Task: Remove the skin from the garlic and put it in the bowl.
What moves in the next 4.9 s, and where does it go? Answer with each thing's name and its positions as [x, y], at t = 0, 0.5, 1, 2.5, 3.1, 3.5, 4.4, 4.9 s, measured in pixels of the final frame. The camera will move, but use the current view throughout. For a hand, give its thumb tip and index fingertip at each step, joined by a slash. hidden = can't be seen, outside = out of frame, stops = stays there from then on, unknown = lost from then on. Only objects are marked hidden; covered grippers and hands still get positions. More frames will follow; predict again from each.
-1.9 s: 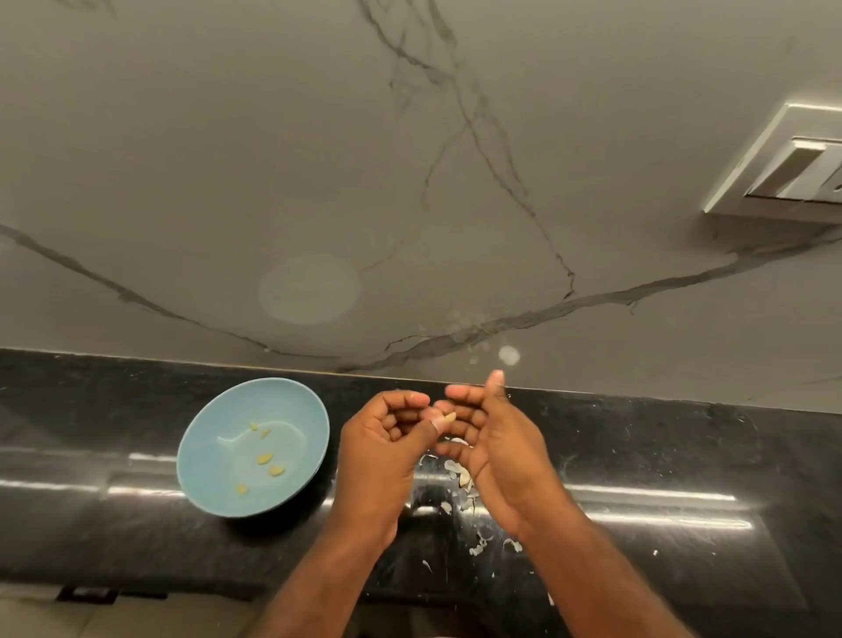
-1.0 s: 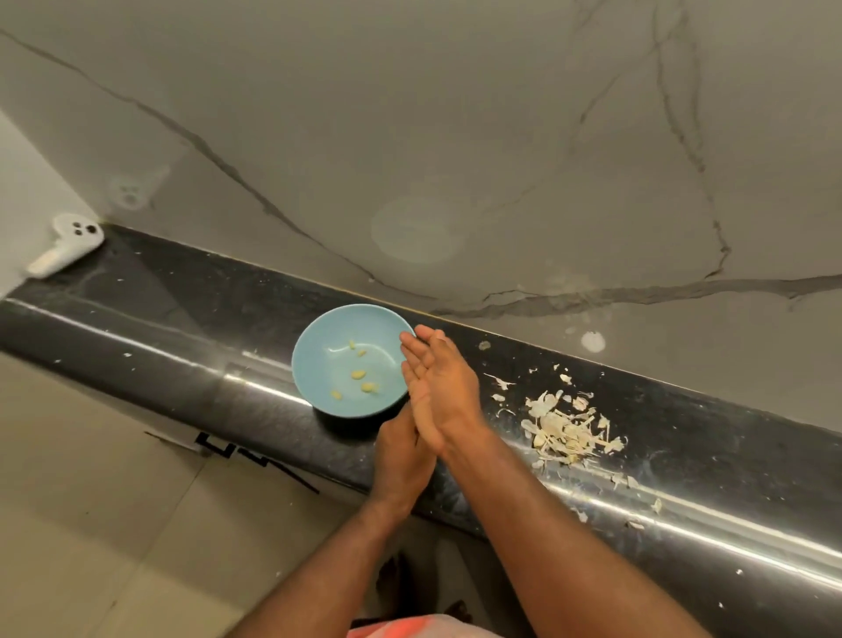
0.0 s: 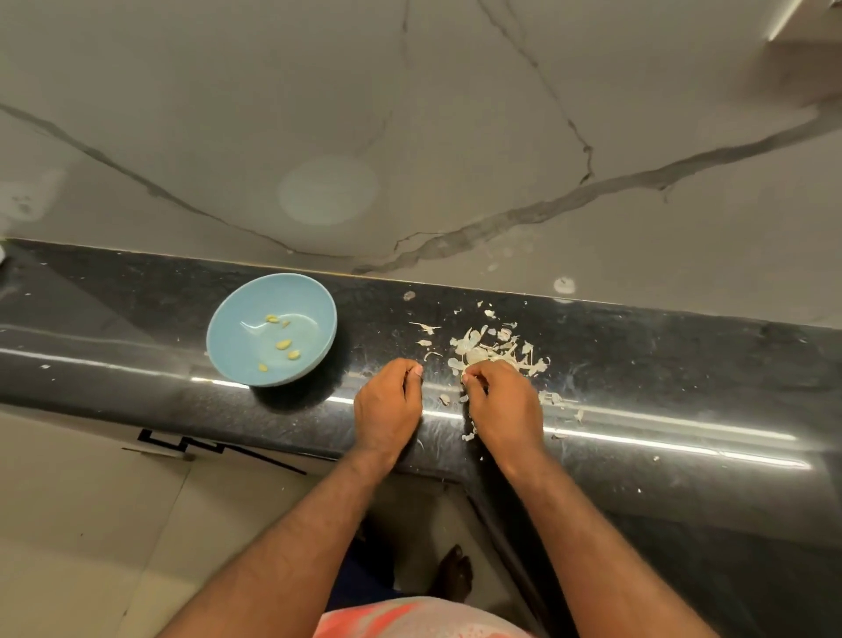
plump garlic clove: hidden hidden [482, 359] [477, 287] [474, 281] [465, 276] [465, 300] [460, 282]
left hand: [414, 367]/[418, 377] [417, 372]/[418, 383] [428, 357]/[433, 363] [475, 291]/[484, 276] [466, 281]/[477, 268] [463, 287]/[473, 269] [471, 303]/[470, 310] [456, 282]/[457, 288]
right hand: [469, 372]/[466, 376] [453, 372]/[470, 373] [481, 362]/[474, 354] [478, 287]/[476, 293] [470, 286]/[462, 295] [491, 290]/[492, 275] [470, 304]/[463, 291] [465, 292]/[467, 278]

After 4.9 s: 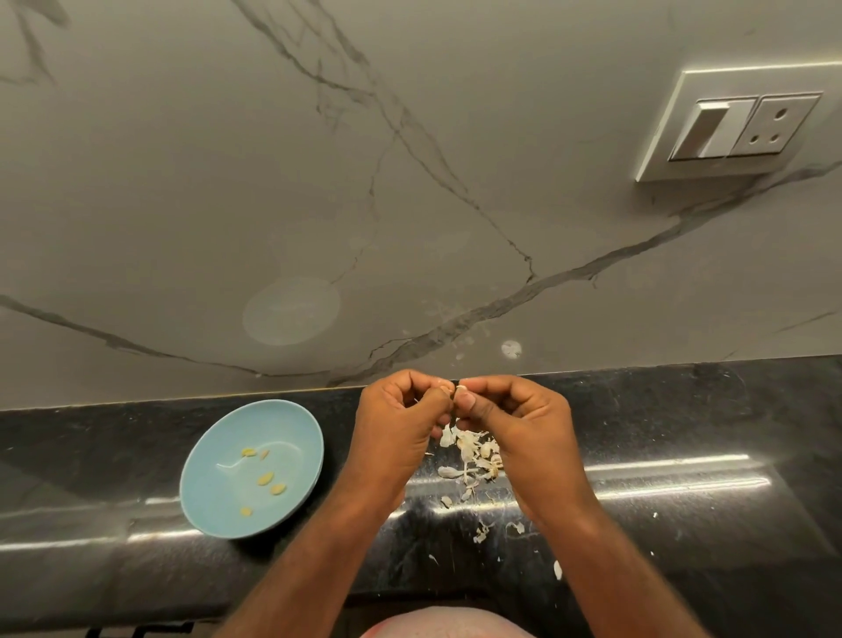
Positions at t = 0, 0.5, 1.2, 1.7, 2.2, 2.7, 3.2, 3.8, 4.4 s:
plump garlic clove: [454, 391] [470, 388] [464, 383] [473, 388] [468, 407] [473, 415] [465, 398] [501, 366] [486, 377]
left hand: [449, 391]/[451, 396] [441, 382]/[452, 372] [457, 388]/[462, 378] [465, 389]/[475, 386] [460, 404]/[466, 410] [471, 414]/[471, 424] [463, 395]/[465, 406] [439, 391]/[445, 400] [465, 386]/[469, 369]
right hand: [462, 400]/[460, 386] [475, 393]/[476, 382] [473, 392]/[465, 395] [474, 399]/[468, 384] [472, 411]/[470, 401] [481, 413]/[473, 407] [467, 409]/[460, 384] [503, 375]/[487, 357] [494, 386]/[485, 375]

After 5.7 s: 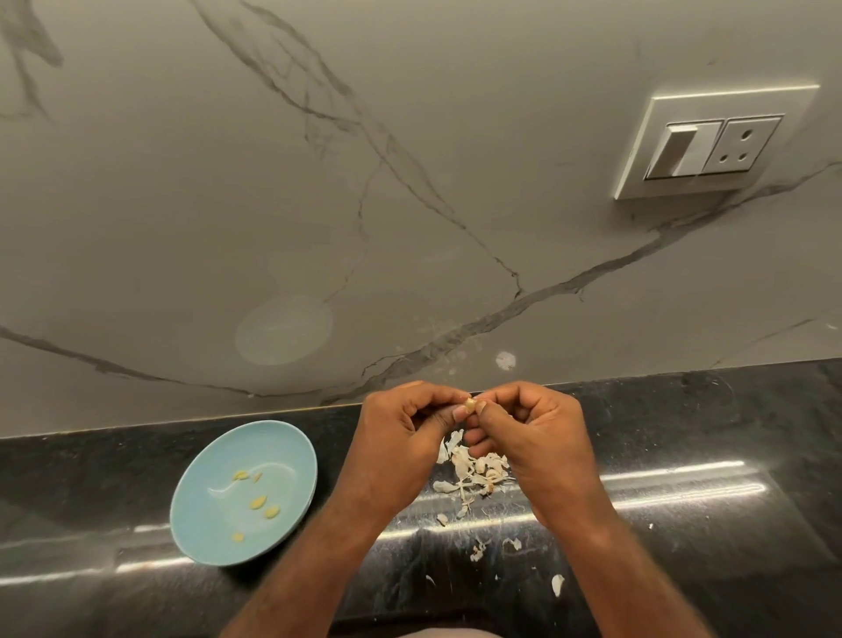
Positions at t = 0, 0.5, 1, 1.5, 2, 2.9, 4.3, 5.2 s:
plump garlic clove: [471, 404] [472, 401] [426, 379] [440, 388] [434, 394] [468, 406] [462, 410] [484, 394]
left hand: [460, 410]/[472, 396] [464, 409]/[473, 398] [427, 381]/[431, 373] [442, 394]/[443, 384] [435, 398]/[438, 390] [466, 409]/[470, 404] [458, 413]/[466, 415] [455, 393]/[452, 406]
right hand: [473, 404]/[472, 409] [475, 399]/[473, 404] [496, 389]/[490, 406] [452, 416]/[450, 407] [510, 411]/[504, 388] [477, 412]/[467, 401] [466, 422]/[459, 398] [486, 406]/[487, 381]

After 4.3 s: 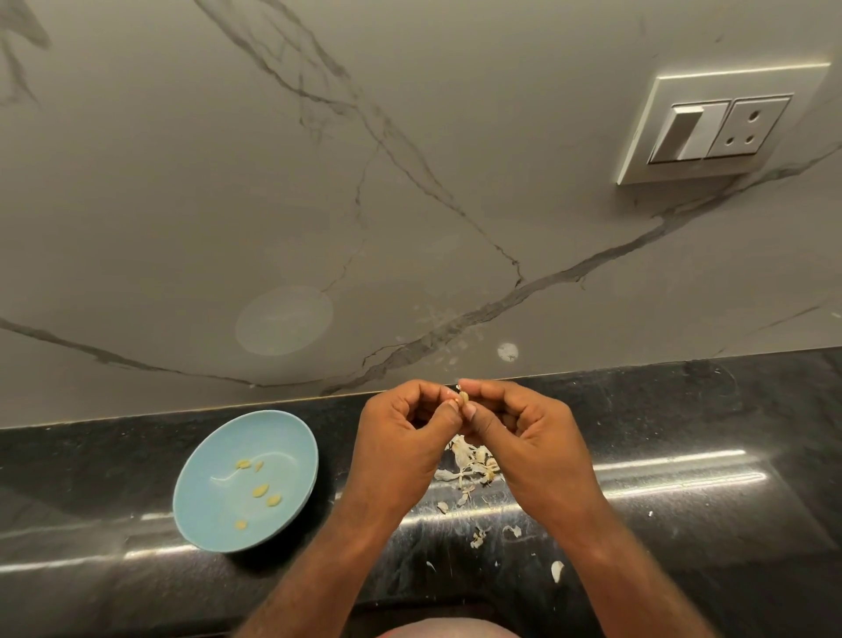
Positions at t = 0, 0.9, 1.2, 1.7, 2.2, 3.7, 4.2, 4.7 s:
plump garlic clove: [462, 399] [483, 382] [473, 390] [464, 393] [465, 395] [475, 398] [473, 393] [463, 390]
left hand: [457, 401]/[465, 404] [454, 381]/[451, 394] [468, 391]/[475, 396] [447, 394]/[457, 398] [450, 394]/[458, 398] [472, 402]/[488, 400] [467, 393]/[478, 391] [457, 389]/[472, 385]
right hand: [466, 411]/[459, 386] [486, 395]/[487, 369] [473, 402]/[473, 380] [505, 383]/[509, 386] [476, 406]/[475, 389] [476, 398]/[473, 408] [475, 398]/[475, 410] [493, 389]/[499, 385]

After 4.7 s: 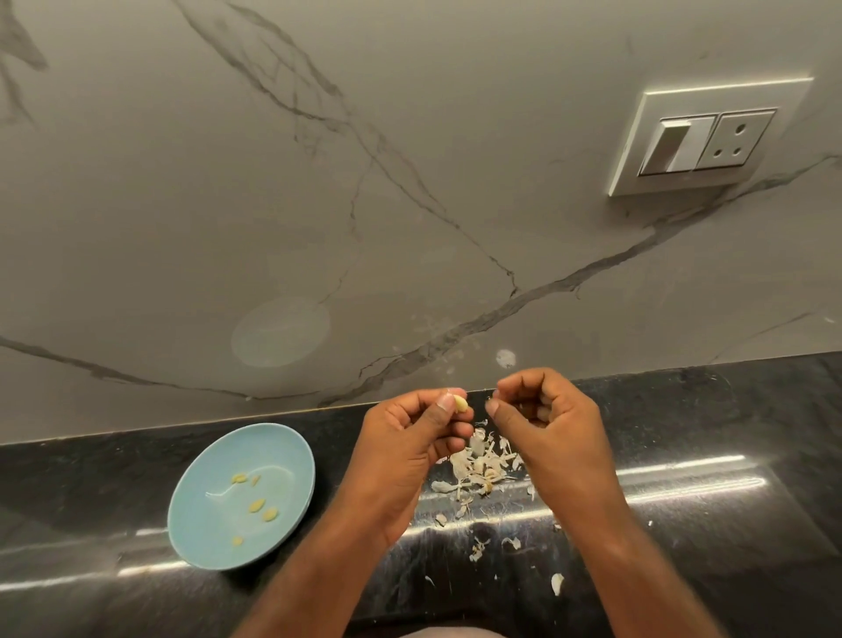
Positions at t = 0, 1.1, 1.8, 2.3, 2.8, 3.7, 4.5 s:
plump garlic clove: [459, 403] [474, 398] [469, 402] [467, 408] [455, 402] [463, 429] [463, 448]
left hand: [452, 401]/[467, 397] [442, 404]/[455, 393] [432, 404]/[446, 401] [458, 405]/[469, 403] [449, 402]/[453, 397] [459, 430]/[463, 428] [459, 460]/[467, 453]
right hand: [489, 401]/[494, 397] [479, 412]/[471, 394] [479, 413]/[475, 399] [475, 418]/[468, 407] [485, 401]/[481, 381] [467, 440]/[461, 418] [477, 456]/[461, 445]

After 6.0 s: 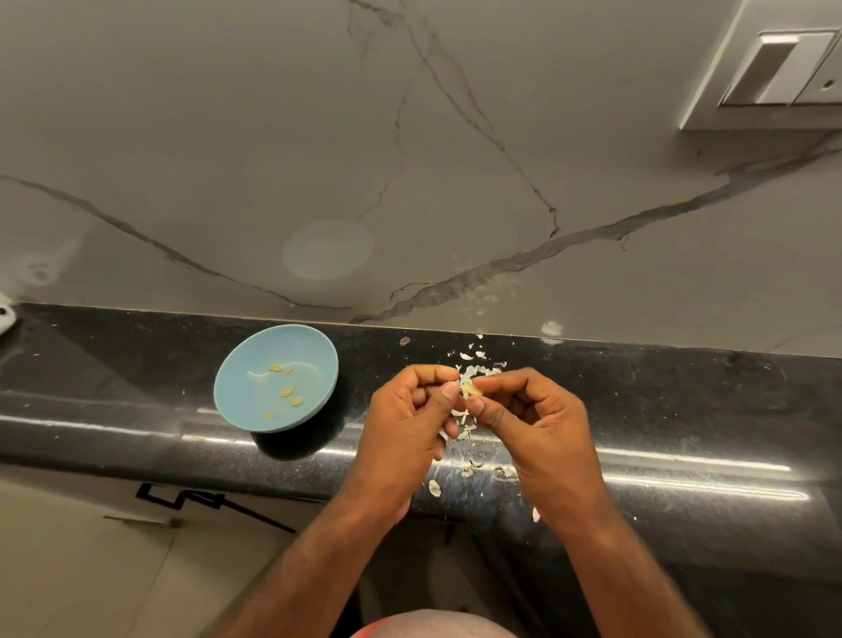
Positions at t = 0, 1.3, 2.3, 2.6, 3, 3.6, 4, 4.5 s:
plump garlic clove: [470, 389] [396, 364] [289, 417] stops
left hand: [453, 382]/[465, 382] [366, 392]/[376, 398] [415, 403]/[422, 402] [428, 410]/[430, 402] [447, 425]/[443, 427] [430, 410]/[437, 385] [430, 413]/[439, 409] [412, 405]/[429, 402]
right hand: [469, 405]/[472, 384] [391, 325]/[363, 344] [468, 376]/[467, 355] [489, 380]/[483, 379] [477, 422]/[481, 414] [460, 420]/[454, 415] [462, 465]/[456, 453] [440, 461]/[433, 453]

